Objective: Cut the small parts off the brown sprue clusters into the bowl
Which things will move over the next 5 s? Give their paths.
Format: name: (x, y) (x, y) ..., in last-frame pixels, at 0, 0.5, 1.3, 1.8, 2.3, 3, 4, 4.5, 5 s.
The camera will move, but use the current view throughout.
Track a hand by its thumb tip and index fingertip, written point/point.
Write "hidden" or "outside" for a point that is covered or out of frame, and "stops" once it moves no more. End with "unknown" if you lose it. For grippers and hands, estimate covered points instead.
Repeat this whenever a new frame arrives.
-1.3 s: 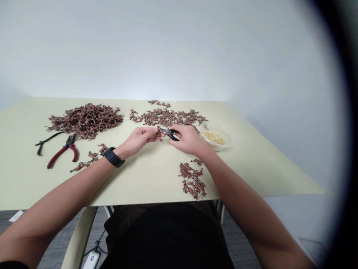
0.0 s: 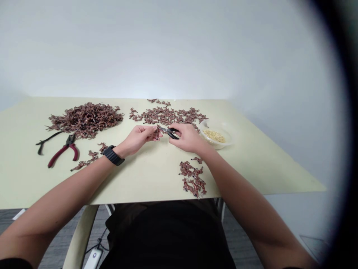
small brown sprue piece: (158, 132) (158, 133) (159, 132) (159, 129) (158, 129) (159, 130) (74, 93) hidden hidden
left hand: (158, 127)/(161, 135) (159, 129)/(161, 137) (160, 127)/(162, 138) (160, 131)/(162, 130) (159, 128)/(161, 129) (161, 130)/(163, 130) (83, 98)/(83, 92) (78, 103)/(78, 96) (120, 144)/(116, 140)

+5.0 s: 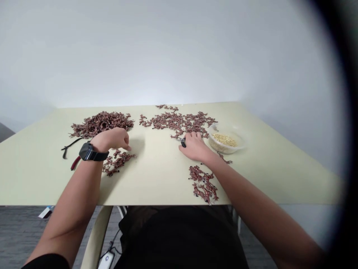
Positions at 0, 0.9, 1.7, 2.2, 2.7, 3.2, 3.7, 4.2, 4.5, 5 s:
small black-handled pliers: (183, 142) (184, 154) stops
small brown sprue piece: (131, 156) (143, 132) (152, 136) (176, 141) (174, 141) (174, 142) (174, 141) stops
left hand: (132, 148)/(128, 145) (149, 133)/(148, 135) (155, 134)/(152, 137) (176, 142)/(180, 138) (180, 145)/(179, 141) (177, 145)/(176, 146) (177, 144)/(176, 145) (176, 143)/(174, 146) (175, 145)/(174, 147) (176, 145)/(173, 149)
right hand: (181, 145)/(186, 139) (217, 135)/(218, 136) (216, 128)/(218, 129) (192, 125)/(192, 126) (176, 142)/(178, 147) (176, 145)/(179, 149) (176, 145)/(179, 149) (176, 140)/(177, 141) (175, 142)/(175, 143) (174, 142)/(174, 143)

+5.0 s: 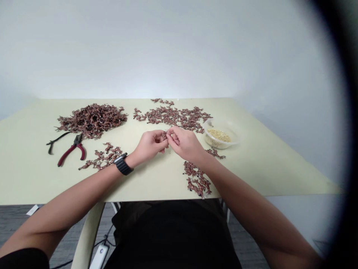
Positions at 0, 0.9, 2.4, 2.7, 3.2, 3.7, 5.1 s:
left hand: (171, 141)/(168, 145) (168, 140)/(167, 142) (174, 143)/(170, 146) (167, 140)/(167, 143) (172, 141)/(172, 136) (171, 141)/(172, 134) (166, 140)/(166, 141)
right hand: (169, 138)/(169, 138) (171, 139)/(173, 142) (172, 139)/(176, 144) (171, 139)/(175, 144) (174, 134)/(175, 139) (174, 135)/(176, 140) (169, 138)/(172, 141)

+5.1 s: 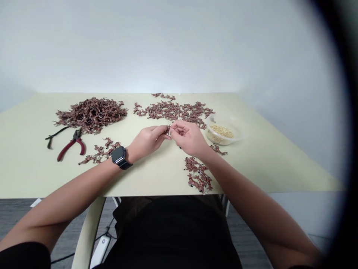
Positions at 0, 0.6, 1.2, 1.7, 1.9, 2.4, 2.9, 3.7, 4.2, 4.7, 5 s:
left hand: (167, 135)/(166, 136) (169, 136)/(167, 134) (173, 136)/(171, 136) (172, 137)/(168, 137) (172, 132)/(172, 138) (169, 127)/(168, 136) (168, 130)/(167, 127) (164, 128)/(164, 128) (168, 130)/(167, 134) (165, 136)/(165, 137) (164, 138)/(163, 138)
right hand: (170, 132)/(172, 136) (170, 130)/(172, 134) (171, 130)/(174, 135) (168, 130)/(174, 135) (171, 127)/(174, 125) (171, 127)/(171, 127) (215, 130)/(213, 130) (214, 127)/(215, 129) (213, 128)/(214, 128) (215, 127)/(215, 129) (213, 120)/(215, 122)

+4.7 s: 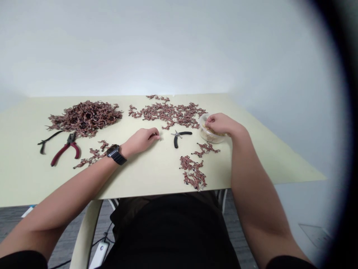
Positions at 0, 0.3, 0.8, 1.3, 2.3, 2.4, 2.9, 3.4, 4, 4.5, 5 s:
small brown sprue piece: (159, 135) (159, 135) (163, 129) (162, 129) (165, 130) (165, 129) (163, 128) (162, 127) (163, 129) (162, 129) (164, 131)
left hand: (160, 137)/(160, 138) (160, 138)/(159, 139) (162, 126)/(163, 134) (162, 125)/(161, 133) (166, 127)/(167, 132) (166, 128)/(167, 133) (166, 129)/(166, 135) (166, 129)/(166, 135) (167, 130)/(168, 135) (167, 132)/(165, 138) (166, 128)/(170, 134)
right hand: (208, 127)/(208, 128) (206, 120)/(208, 122) (169, 127)/(171, 131) (168, 127)/(167, 129) (167, 124)/(168, 127) (167, 124)/(168, 127) (169, 123)/(169, 125) (167, 127)/(166, 128) (167, 128)/(167, 131) stops

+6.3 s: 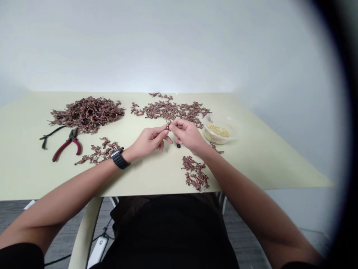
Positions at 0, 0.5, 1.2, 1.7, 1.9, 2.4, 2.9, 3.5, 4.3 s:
small black-handled pliers: (178, 144) (178, 144) (178, 144) (178, 144) (178, 144) (179, 136) (173, 124) (171, 131) (175, 125)
small brown sprue piece: (168, 126) (167, 130) (168, 131) (168, 128) (169, 127) (163, 128) (164, 129) (167, 135) (161, 126)
left hand: (172, 133)/(176, 133) (169, 130)/(171, 141) (171, 131)/(174, 140) (172, 133)/(175, 137) (170, 134)/(173, 136) (165, 126)/(166, 130) (167, 128)/(168, 132) (171, 135)/(160, 148) (163, 130)/(166, 128)
right hand: (169, 125)/(172, 131) (172, 130)/(172, 134) (171, 129)/(176, 135) (170, 128)/(175, 135) (168, 127)/(173, 132) (172, 140)/(185, 144) (185, 114)/(187, 125) (166, 144)/(170, 125) (171, 126)/(176, 129)

